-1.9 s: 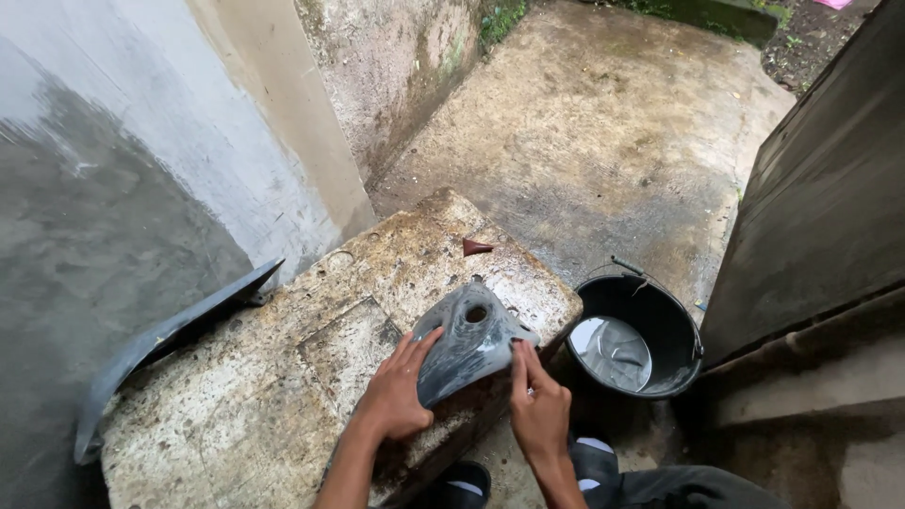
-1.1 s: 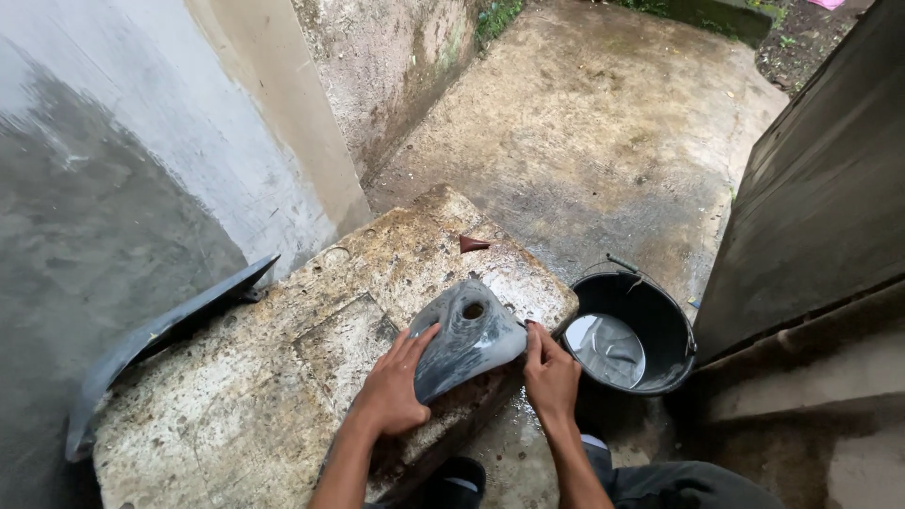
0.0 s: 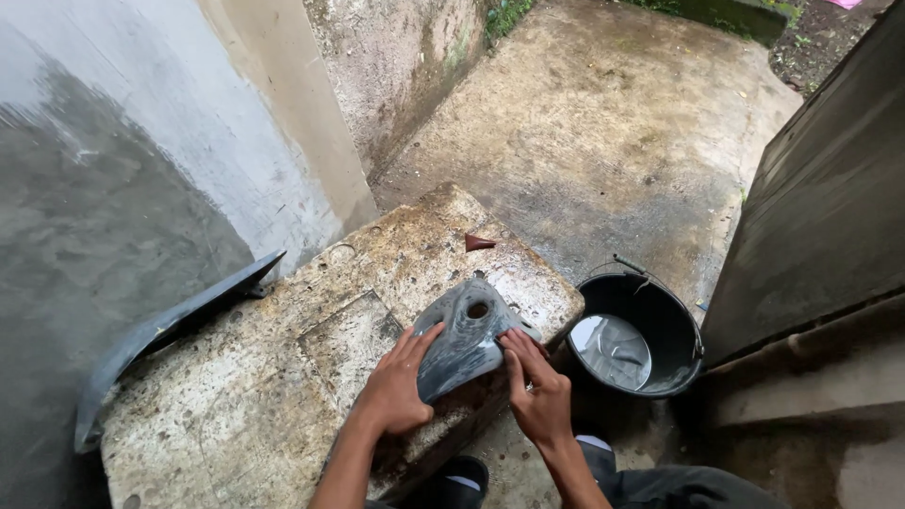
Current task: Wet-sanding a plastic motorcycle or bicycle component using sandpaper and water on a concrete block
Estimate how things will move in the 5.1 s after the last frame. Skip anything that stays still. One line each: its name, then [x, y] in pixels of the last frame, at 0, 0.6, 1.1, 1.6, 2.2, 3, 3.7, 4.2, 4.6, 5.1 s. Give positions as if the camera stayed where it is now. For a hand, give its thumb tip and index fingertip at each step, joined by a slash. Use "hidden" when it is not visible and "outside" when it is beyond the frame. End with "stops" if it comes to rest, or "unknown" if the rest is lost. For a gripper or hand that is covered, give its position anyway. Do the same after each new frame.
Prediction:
folded reddish-brown sandpaper: [505, 336] [508, 338] [523, 326] [526, 323] [520, 326] [525, 326] [527, 335] [514, 332] [527, 334] [524, 337]
right hand: [506, 358]/[500, 337] [509, 356]/[503, 343] [525, 341]/[518, 331] [530, 336]/[522, 327] [536, 357]/[516, 333] [544, 355]/[526, 332] [520, 368]/[499, 345] [500, 377]/[481, 354] [523, 372]/[503, 342] [513, 379]/[499, 349]

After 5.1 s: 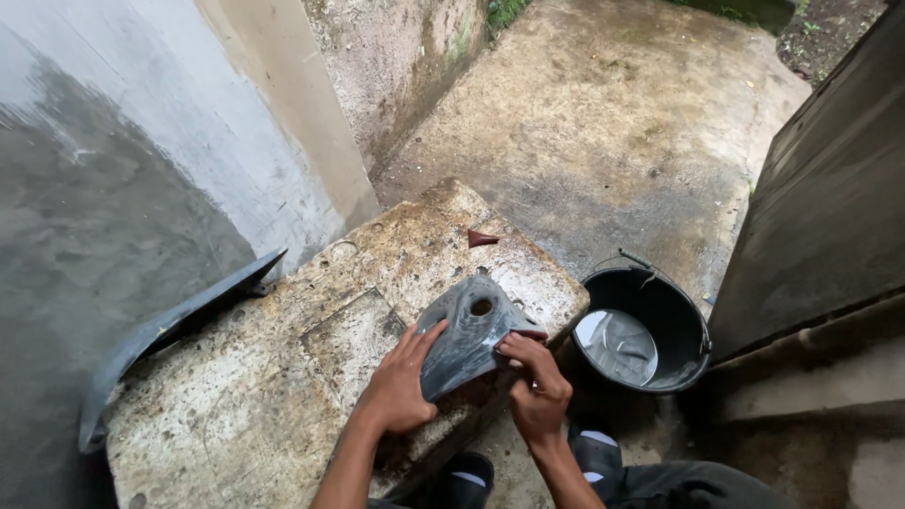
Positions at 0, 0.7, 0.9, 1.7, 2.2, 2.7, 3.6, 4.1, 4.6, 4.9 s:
folded reddish-brown sandpaper: [530, 335] [549, 335] [536, 342] [541, 340] [538, 340] [521, 332] [513, 347] [517, 347] [524, 310] [510, 328]
left hand: [410, 403]/[445, 319] [410, 402]/[445, 319] [410, 403]/[444, 319] [408, 402]/[446, 318] [410, 404]/[446, 319] [412, 403]/[445, 320] [415, 403]/[446, 320] [417, 400]/[447, 320] [459, 405]/[447, 318] [461, 403]/[447, 316]
right hand: [519, 378]/[504, 348] [563, 366]/[550, 336] [536, 388]/[520, 351] [552, 377]/[539, 344] [542, 365]/[535, 344] [518, 356]/[518, 339] [498, 374]/[506, 349] [501, 374]/[508, 350] [513, 336]/[517, 314] [502, 355]/[505, 331]

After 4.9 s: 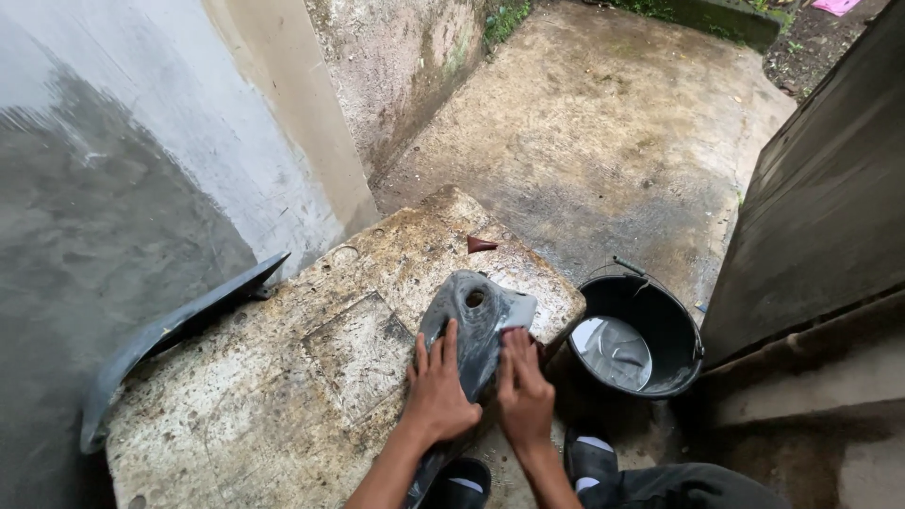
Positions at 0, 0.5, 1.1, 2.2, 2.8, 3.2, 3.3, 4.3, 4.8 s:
folded reddish-brown sandpaper: [512, 331] [517, 331] [527, 315] [500, 350] [521, 328] [502, 352] [528, 322] [525, 321] [518, 328]
right hand: [504, 357]/[507, 334] [509, 354]/[512, 333] [518, 337]/[523, 319] [491, 382]/[495, 357] [513, 352]/[521, 331] [496, 379]/[500, 355] [521, 344]/[528, 325] [514, 345]/[518, 325] [507, 353]/[513, 330]

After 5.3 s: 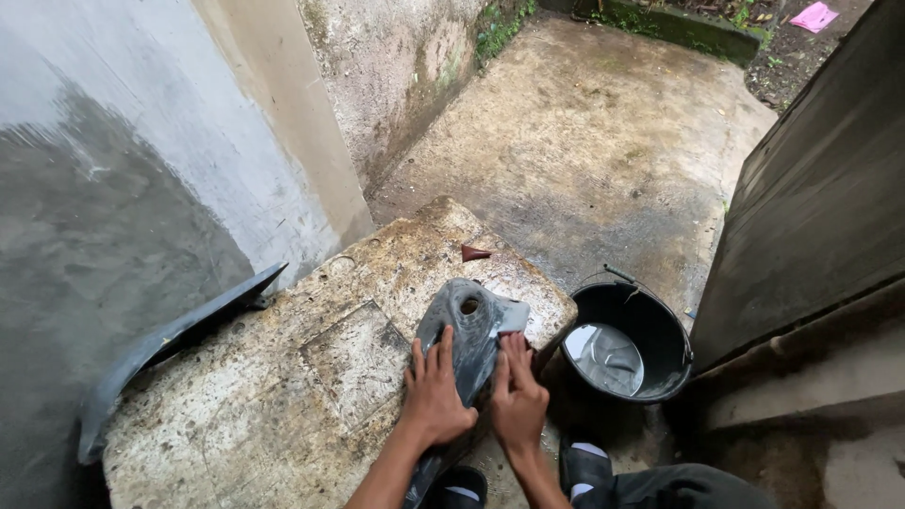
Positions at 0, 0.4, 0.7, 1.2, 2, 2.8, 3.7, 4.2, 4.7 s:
folded reddish-brown sandpaper: [509, 334] [524, 322] [497, 348] [511, 339] [489, 365] [505, 353] [510, 345] [516, 342] [498, 357]
left hand: [461, 407]/[444, 327] [464, 407]/[445, 326] [463, 407]/[446, 326] [464, 408]/[447, 326] [483, 394]/[446, 325] [469, 406]/[447, 325] stops
right hand: [500, 359]/[503, 336] [511, 348]/[516, 327] [492, 376]/[495, 352] [505, 362]/[509, 344] [480, 398]/[481, 374] [494, 379]/[502, 357] [500, 370]/[507, 349] [506, 365]/[513, 343] [489, 389]/[496, 364]

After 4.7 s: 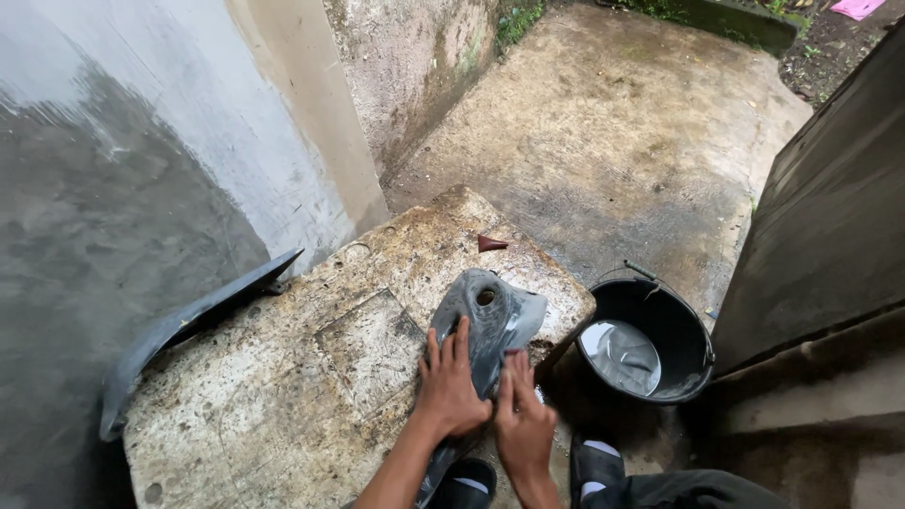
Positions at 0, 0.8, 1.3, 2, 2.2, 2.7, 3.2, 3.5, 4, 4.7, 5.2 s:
folded reddish-brown sandpaper: [513, 352] [539, 311] [537, 320] [524, 336] [541, 311] [529, 316] [529, 325] [531, 311] [533, 304] [513, 350] [509, 351]
left hand: [484, 397]/[462, 317] [480, 400]/[464, 317] [483, 402]/[463, 318] [482, 401]/[465, 318] [482, 400]/[464, 318] [477, 402]/[464, 319] [481, 400]/[465, 318] [476, 401]/[464, 319] [481, 401]/[463, 318] [483, 396]/[465, 315] [501, 386]/[462, 315]
right hand: [503, 383]/[511, 358] [531, 336]/[536, 317] [528, 342]/[533, 322] [517, 366]/[520, 341] [533, 334]/[538, 312] [520, 346]/[524, 318] [522, 352]/[528, 326] [526, 330]/[527, 313] [529, 322]/[528, 308] [504, 381]/[508, 355] [499, 385]/[502, 359]

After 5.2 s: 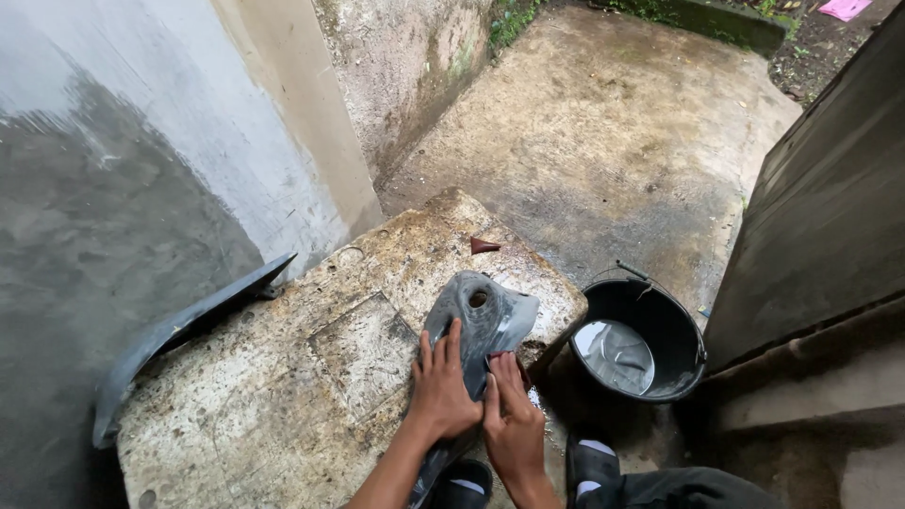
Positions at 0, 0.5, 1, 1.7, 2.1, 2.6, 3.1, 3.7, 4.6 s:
folded reddish-brown sandpaper: [499, 355] [497, 362] [505, 355] [523, 331] [532, 319] [533, 323] [524, 315] [495, 351] [514, 333]
left hand: [492, 389]/[453, 319] [489, 393]/[453, 320] [476, 401]/[454, 320] [473, 400]/[454, 320] [474, 402]/[453, 321] [472, 402]/[454, 320] [474, 402]/[454, 321] [499, 388]/[456, 319] [469, 401]/[455, 319]
right hand: [490, 389]/[492, 362] [490, 394]/[491, 372] [496, 387]/[499, 363] [513, 354]/[521, 335] [523, 340]/[524, 321] [525, 346]/[529, 326] [518, 337]/[522, 317] [489, 382]/[489, 356] [508, 358]/[514, 336]

